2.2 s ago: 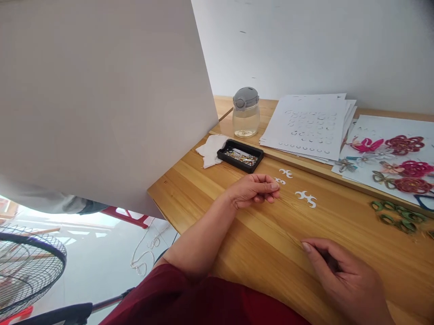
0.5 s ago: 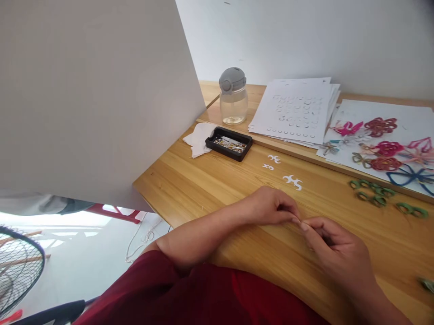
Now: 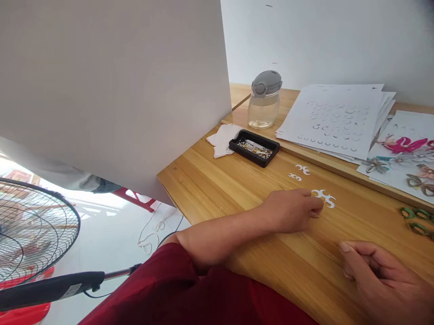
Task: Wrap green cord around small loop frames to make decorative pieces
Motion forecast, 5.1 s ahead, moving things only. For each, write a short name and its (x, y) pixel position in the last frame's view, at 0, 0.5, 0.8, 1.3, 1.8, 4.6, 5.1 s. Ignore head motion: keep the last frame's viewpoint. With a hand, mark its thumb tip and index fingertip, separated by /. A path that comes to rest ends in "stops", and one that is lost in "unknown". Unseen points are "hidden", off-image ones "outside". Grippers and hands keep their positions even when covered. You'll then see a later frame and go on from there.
thin gold wire: (330, 231) (328, 227) (327, 226) (318, 240) (319, 240) hidden (316, 240)
left hand: (318, 216)/(314, 220) (326, 199)/(315, 203) (339, 213)/(322, 213) (276, 171)/(275, 175) (255, 163)/(255, 163) (267, 179)/(272, 182) (256, 177)/(258, 181)
right hand: (343, 242)/(345, 254) (346, 240)/(340, 240) (346, 241)/(339, 238) (340, 244)/(333, 240) (342, 241)/(335, 242) unknown

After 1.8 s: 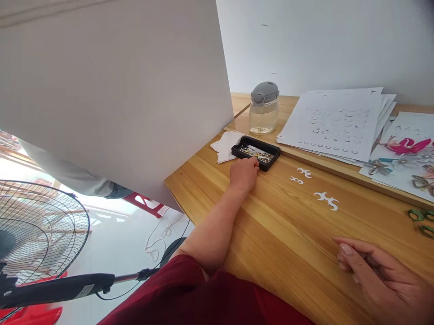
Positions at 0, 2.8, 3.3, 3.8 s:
left hand: (257, 167)/(257, 167) (268, 183)/(273, 185) (258, 181)/(260, 185) (259, 175)/(265, 172)

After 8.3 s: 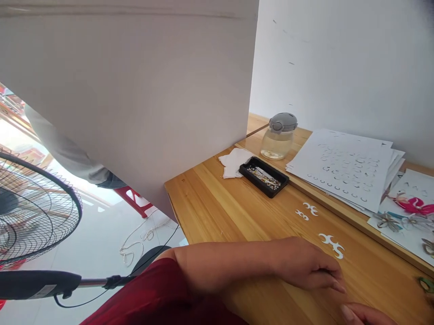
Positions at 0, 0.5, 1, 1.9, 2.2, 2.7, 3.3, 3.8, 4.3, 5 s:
thin gold wire: hidden (313, 290) (317, 291) (320, 295) (329, 293) (334, 295) (340, 297) (341, 296) (345, 300) (345, 300)
left hand: (345, 293)/(337, 289) (319, 209)/(310, 223) (312, 206)/(311, 214) (170, 167)/(171, 170) (377, 294)/(372, 282) (362, 297)/(373, 292) (350, 283)/(357, 283) (343, 279)/(359, 276) (357, 288)/(349, 297) (360, 291)/(348, 299)

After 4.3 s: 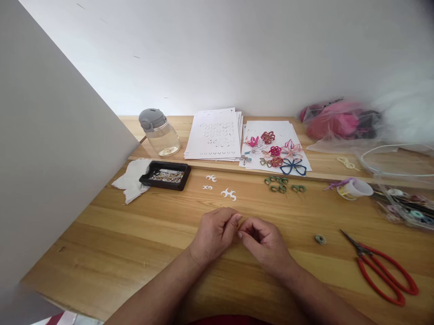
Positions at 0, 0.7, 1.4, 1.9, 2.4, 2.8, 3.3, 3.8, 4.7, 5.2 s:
left hand: (238, 215)/(240, 223) (239, 215)/(240, 224) (242, 217)/(238, 229) (239, 216)/(245, 218) (241, 218)/(239, 231) (239, 216)/(240, 227) (242, 218)/(246, 223) (246, 221)/(245, 227) stops

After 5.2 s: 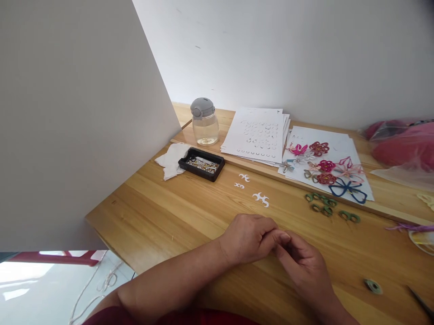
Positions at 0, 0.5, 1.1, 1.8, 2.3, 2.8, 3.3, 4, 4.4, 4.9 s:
thin gold wire: hidden hidden (283, 235) (279, 229) (284, 235) (278, 223) (269, 228) (260, 235) (270, 235) (280, 235)
left hand: (286, 236)/(276, 240) (278, 235)/(277, 239) (281, 234)/(283, 237) (276, 224)/(272, 228) (276, 234)/(274, 239) (268, 205)/(263, 211) (255, 186)/(253, 194) (252, 183)/(258, 196) (275, 213)/(269, 218) (286, 242)/(274, 240)
right hand: (271, 242)/(272, 248) (273, 241)/(274, 251) (283, 236)/(284, 239) (285, 231)/(288, 222) (289, 236)/(291, 239) (289, 233)/(290, 237) (285, 238)/(287, 237) (281, 238)/(281, 239) (280, 238)/(280, 238) (284, 237)/(283, 233)

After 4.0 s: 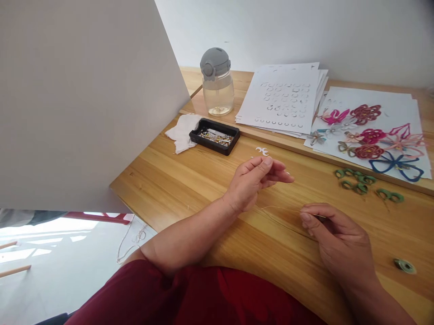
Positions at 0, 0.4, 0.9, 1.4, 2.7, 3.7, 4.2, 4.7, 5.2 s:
thin gold wire: (279, 209) (290, 210) (301, 211) (303, 210) (312, 204) (300, 204) (290, 206) (280, 210) (280, 209)
left hand: (276, 153)/(281, 169) (301, 187)/(291, 193) (309, 217)/(294, 214) (300, 213)/(294, 214) (291, 202)/(287, 204) (293, 208)/(287, 209) (278, 205)/(273, 204) (270, 210)/(269, 209) (273, 212)/(267, 208)
right hand: (302, 213)/(302, 214) (301, 214)/(301, 214) (306, 213)/(305, 209) (307, 211)/(307, 213) (335, 208)/(333, 205) (311, 206)/(303, 207) (302, 208)/(298, 210) (289, 214)/(287, 206) (289, 213)/(288, 212)

